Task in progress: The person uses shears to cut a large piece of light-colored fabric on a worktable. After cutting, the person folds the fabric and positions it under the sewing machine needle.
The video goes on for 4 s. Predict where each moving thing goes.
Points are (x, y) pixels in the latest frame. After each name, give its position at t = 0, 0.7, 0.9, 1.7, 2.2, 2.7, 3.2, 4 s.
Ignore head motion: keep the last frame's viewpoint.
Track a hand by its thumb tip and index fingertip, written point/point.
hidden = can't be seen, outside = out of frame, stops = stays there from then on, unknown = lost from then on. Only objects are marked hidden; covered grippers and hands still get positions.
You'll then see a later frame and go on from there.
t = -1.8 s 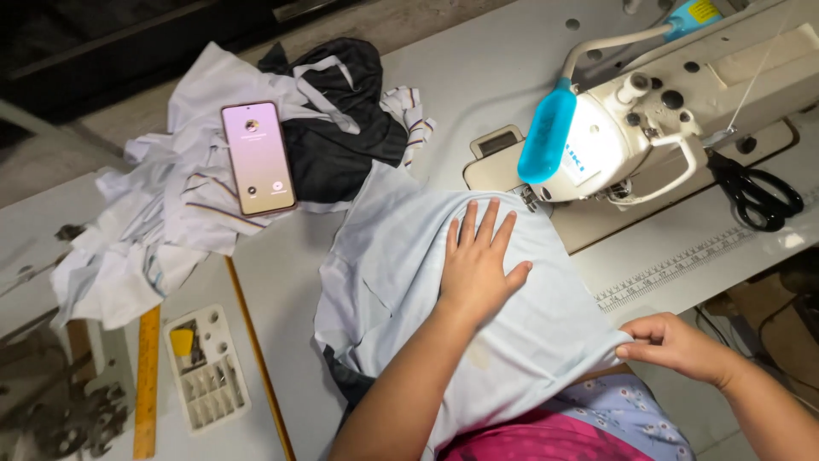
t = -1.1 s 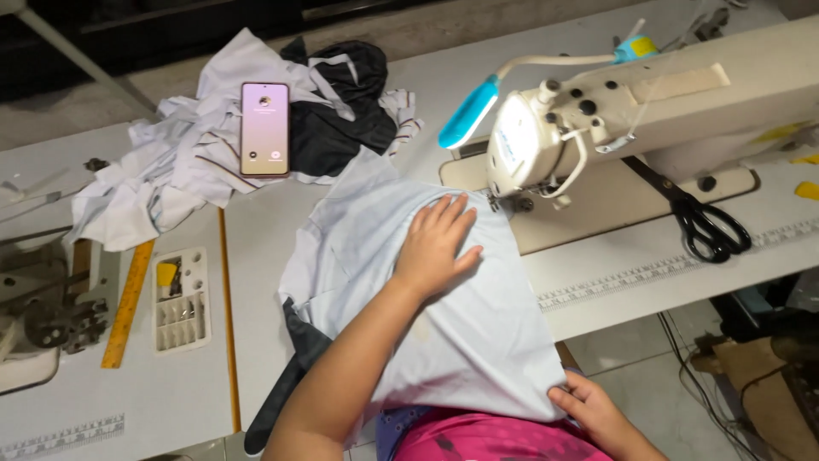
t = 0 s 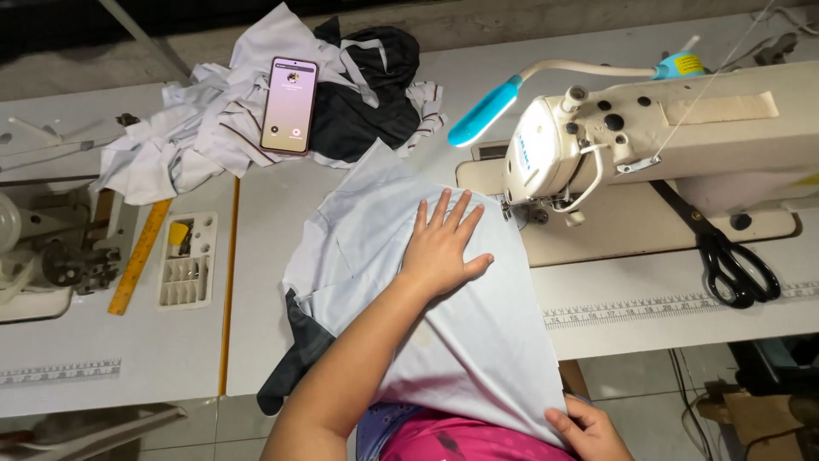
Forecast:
right hand: (550, 412)/(537, 402) (549, 412)/(543, 416) (550, 413)/(542, 409) (550, 415)/(540, 409) (548, 416)/(544, 429) (546, 414)/(538, 427) (545, 414)/(535, 424) (547, 411)/(544, 425)

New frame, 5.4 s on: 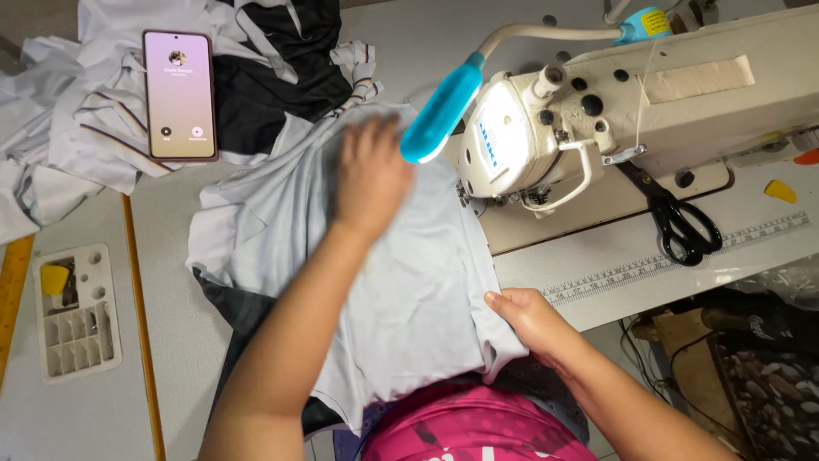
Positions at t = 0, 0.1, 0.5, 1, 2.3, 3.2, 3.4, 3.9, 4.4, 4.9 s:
light gray garment with black panel: (358, 252) (357, 252) (356, 249) (353, 242) (339, 231) (328, 222) (327, 220) (325, 217) (322, 212) (317, 206)
left hand: (417, 175)/(407, 136) (446, 202)/(430, 158) (443, 205)/(423, 152) (431, 190)/(414, 137) (432, 210)/(423, 157) (452, 247)/(439, 188) (449, 243)/(435, 181) (443, 229)/(429, 166) (435, 219)/(436, 168) (434, 237)/(433, 165)
right hand: (485, 297)/(485, 318) (483, 293)/(482, 312) (485, 288)/(484, 306) (499, 300)/(500, 259) (485, 299)/(479, 269) (476, 287)/(474, 259) (481, 281)/(477, 260) (487, 271)/(478, 254) (485, 257)/(477, 240) (484, 245)/(475, 227)

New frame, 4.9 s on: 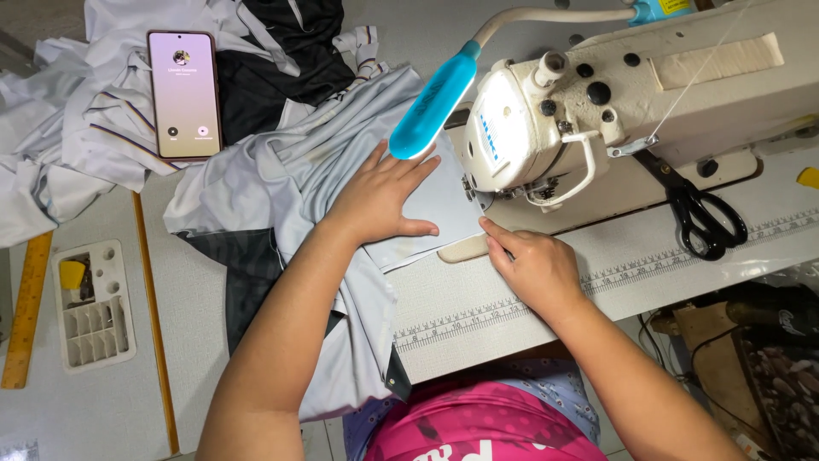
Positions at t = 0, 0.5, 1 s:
left hand: (439, 235)/(438, 161) (430, 215)/(422, 146) (426, 203)/(413, 134)

